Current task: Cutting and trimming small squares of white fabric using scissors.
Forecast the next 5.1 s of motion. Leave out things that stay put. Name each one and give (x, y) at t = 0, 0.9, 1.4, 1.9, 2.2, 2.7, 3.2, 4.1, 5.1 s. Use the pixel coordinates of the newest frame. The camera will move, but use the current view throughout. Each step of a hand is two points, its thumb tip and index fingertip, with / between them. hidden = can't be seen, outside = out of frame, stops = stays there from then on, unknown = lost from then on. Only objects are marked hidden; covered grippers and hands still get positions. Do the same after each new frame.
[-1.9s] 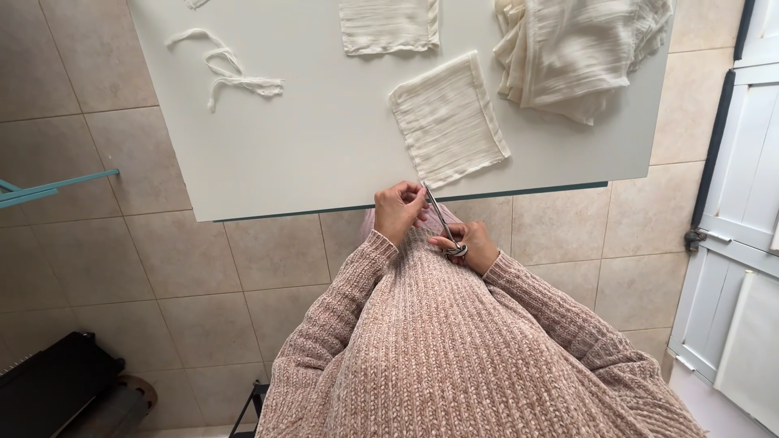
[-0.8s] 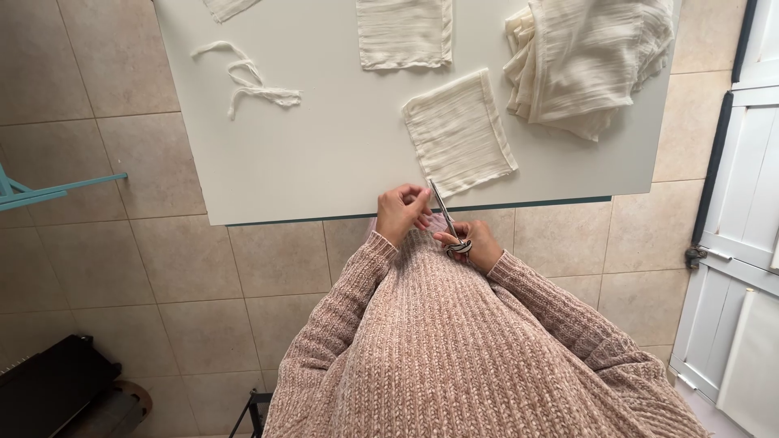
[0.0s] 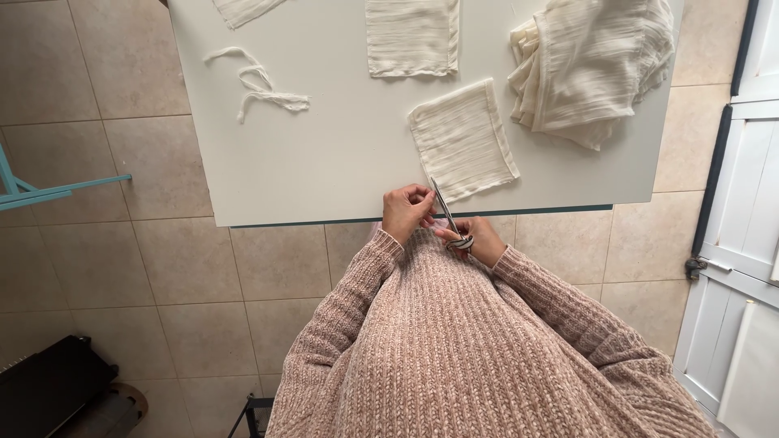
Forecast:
metal scissors: (448, 215) (441, 199) (440, 196) (437, 186) (436, 184) (434, 175) (433, 171) (425, 160) (424, 153)
left hand: (432, 195)/(432, 197) (431, 198)/(432, 200) (432, 200)/(433, 202) (432, 203)/(434, 205) (431, 203)/(434, 205) (432, 205)/(433, 206) (432, 204)/(433, 206) (434, 209)/(434, 209) (436, 210)/(438, 210)
right hand: (437, 233)/(446, 243) (432, 220)/(444, 232) (434, 212)/(446, 225) (429, 202)/(439, 215) (431, 201)/(444, 213) (427, 191)/(442, 204) (426, 187)/(444, 201) (419, 177)/(429, 192) (419, 168)/(429, 182)

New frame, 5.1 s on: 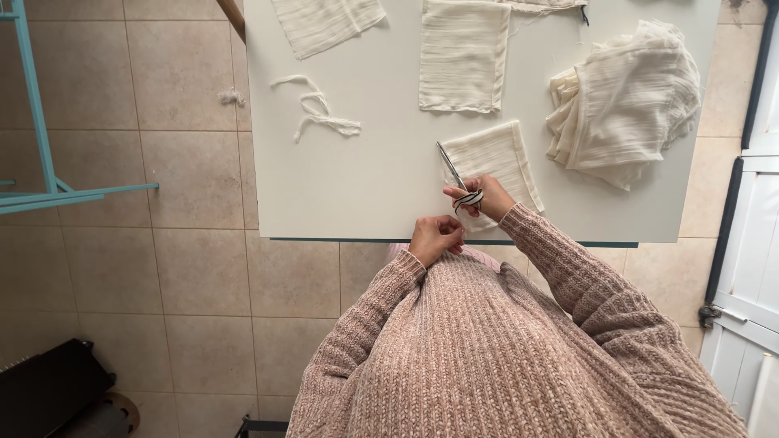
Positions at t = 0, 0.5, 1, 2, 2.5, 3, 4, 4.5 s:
metal scissors: (456, 176) (480, 181) (570, 204) (563, 209) (563, 209) (563, 209) (563, 209) (566, 219)
white fabric square: (492, 172) (511, 175) (511, 175) (480, 52) (456, 43) (462, 67) stops
white fabric square: hidden hidden hidden hidden (640, 91) (585, 124) (490, 176) (488, 174)
thin white fabric strip: hidden (432, 171) (366, 145) stops
left hand: (461, 232)/(462, 232) (398, 169)/(399, 166) (443, 144)/(435, 125) (445, 19)/outside (493, 49)/(493, 6) (527, 116)/(551, 129) (436, 206)/(445, 213) (443, 218)/(440, 220)
right hand: (449, 190)/(457, 205) (470, 195)/(472, 199) (579, 225)/(580, 191) (505, 51)/outside (568, 127)/(584, 115) (587, 172)/(580, 164) (514, 208)/(528, 183) (566, 232)/(581, 222)

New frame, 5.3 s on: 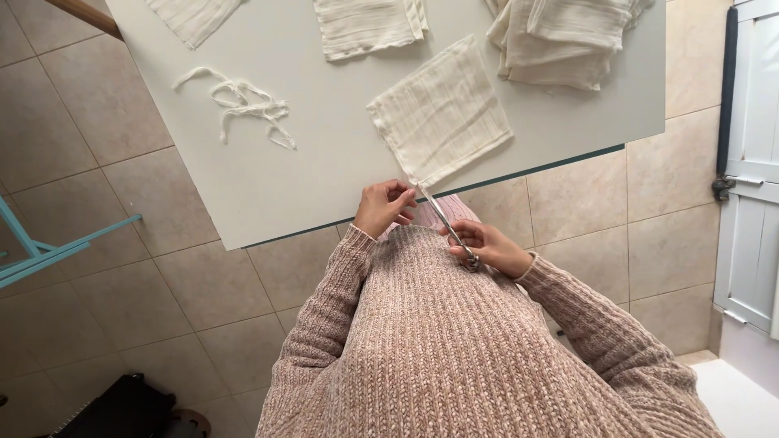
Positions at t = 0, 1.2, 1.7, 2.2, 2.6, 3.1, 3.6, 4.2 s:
metal scissors: (448, 226) (439, 215) (444, 215) (450, 211) (444, 215) (444, 207) (443, 207) (438, 197)
left hand: (412, 191)/(411, 194) (412, 192)/(411, 195) (308, 139)/(307, 141) (354, 157)/(345, 148) (414, 173)/(412, 173) (416, 178)/(416, 178) (420, 183)/(421, 182) (421, 188)/(422, 184)
right hand: (451, 253)/(442, 233) (428, 233)/(432, 229) (433, 234)/(441, 232) (439, 230)/(444, 229) (429, 226)/(437, 226) (431, 226)/(438, 223) (433, 229)/(443, 231) (428, 218)/(438, 222)

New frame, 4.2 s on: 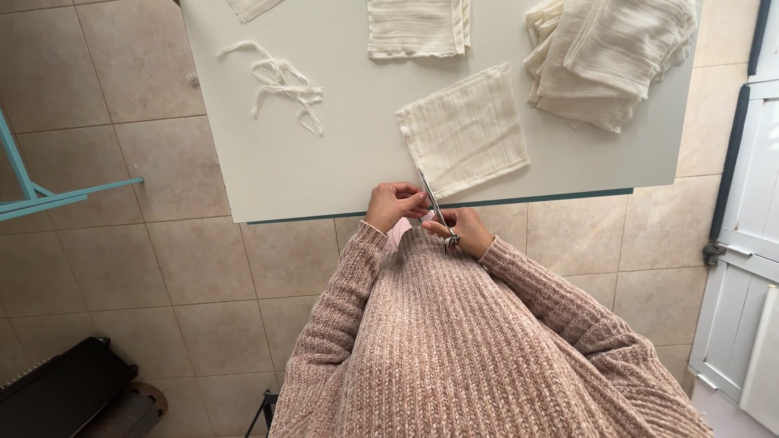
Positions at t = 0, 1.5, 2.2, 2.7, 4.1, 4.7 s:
metal scissors: (436, 208) (425, 182) (418, 168) (417, 163) (463, 162) (498, 143)
white fabric square: (464, 131) (461, 131) (460, 128) (460, 126) (470, 127) (476, 121)
thin white fabric strip: hidden hidden (409, 170) (408, 166) hidden (322, 133)
left hand: (421, 196)/(423, 193) (422, 197)/(422, 198) (422, 202)/(421, 200) (422, 207)/(422, 203) (418, 163)/(408, 130) (428, 180)/(432, 152)
right hand: (423, 226)/(432, 231) (415, 198)/(424, 209) (409, 183)/(419, 195) (407, 179)/(416, 189) (455, 174)/(464, 155) (501, 146)/(498, 133)

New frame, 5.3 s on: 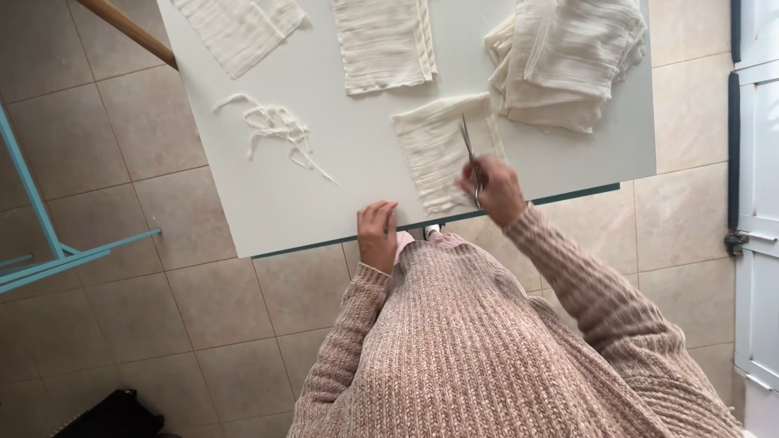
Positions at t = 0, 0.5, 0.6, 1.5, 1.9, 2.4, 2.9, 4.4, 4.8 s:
metal scissors: (472, 161) (443, 238) (438, 237) (438, 240) (437, 235) (436, 232) (437, 226) (436, 213) (436, 208)
left hand: (394, 214)/(397, 203) (401, 211)/(400, 209) (411, 212)/(412, 213) (419, 212)/(419, 214) (420, 210)/(420, 212) (417, 204)/(417, 204) (420, 205)/(421, 205) (423, 208)/(423, 208) (425, 210)/(424, 210)
right hand: (455, 178)/(464, 169) (433, 260)/(438, 257) (428, 258)/(432, 256) (429, 258)/(438, 264) (425, 251)/(434, 259) (425, 250)/(439, 259) (424, 241)/(434, 248) (425, 231)/(438, 243) (426, 223)/(436, 236)

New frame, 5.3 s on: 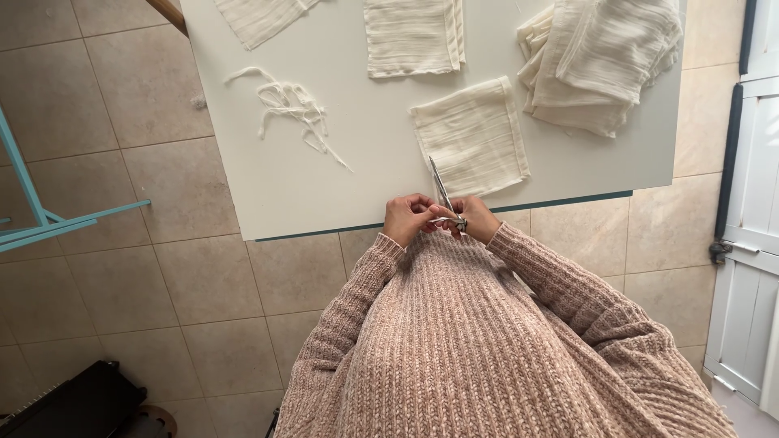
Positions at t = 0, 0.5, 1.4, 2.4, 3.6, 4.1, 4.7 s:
metal scissors: (446, 196) (444, 191) (435, 178) (427, 160) (425, 143) (502, 128) (505, 126)
thin white fabric strip: hidden hidden (427, 177) (424, 170) (432, 190) (329, 135) (319, 123)
left hand: (436, 205)/(432, 207) (435, 207)/(431, 209) (433, 209)/(431, 209) (432, 214)/(431, 214) (437, 219)/(437, 219) (320, 142)/(320, 141) (453, 146)/(426, 89)
right hand: (434, 207)/(442, 221) (433, 205)/(442, 217) (425, 195)/(436, 207) (419, 177)/(430, 191) (411, 157)/(424, 171) (475, 134)/(485, 131) (475, 143)/(489, 130)

